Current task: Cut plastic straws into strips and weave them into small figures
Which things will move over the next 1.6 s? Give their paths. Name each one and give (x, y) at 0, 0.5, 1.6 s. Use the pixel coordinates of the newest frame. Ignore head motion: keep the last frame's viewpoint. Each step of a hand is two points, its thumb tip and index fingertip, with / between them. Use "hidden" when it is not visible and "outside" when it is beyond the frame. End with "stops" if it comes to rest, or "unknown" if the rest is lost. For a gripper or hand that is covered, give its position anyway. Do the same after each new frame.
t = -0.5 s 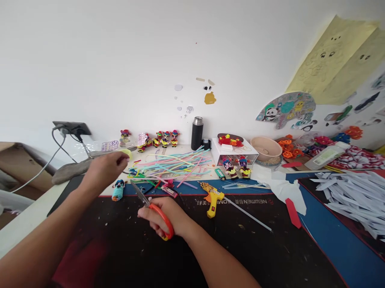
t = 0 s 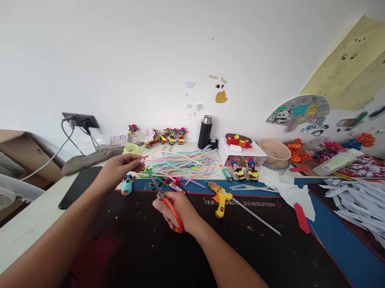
scissors with red and yellow handles: (165, 202) (156, 222) (152, 225)
small pink straw piece: (143, 161) (147, 162) (163, 174)
left hand: (147, 161)/(144, 161) (150, 161)/(150, 163) (165, 176)/(164, 179)
right hand: (149, 204)/(155, 208) (152, 236)/(157, 220) (165, 173)/(166, 177)

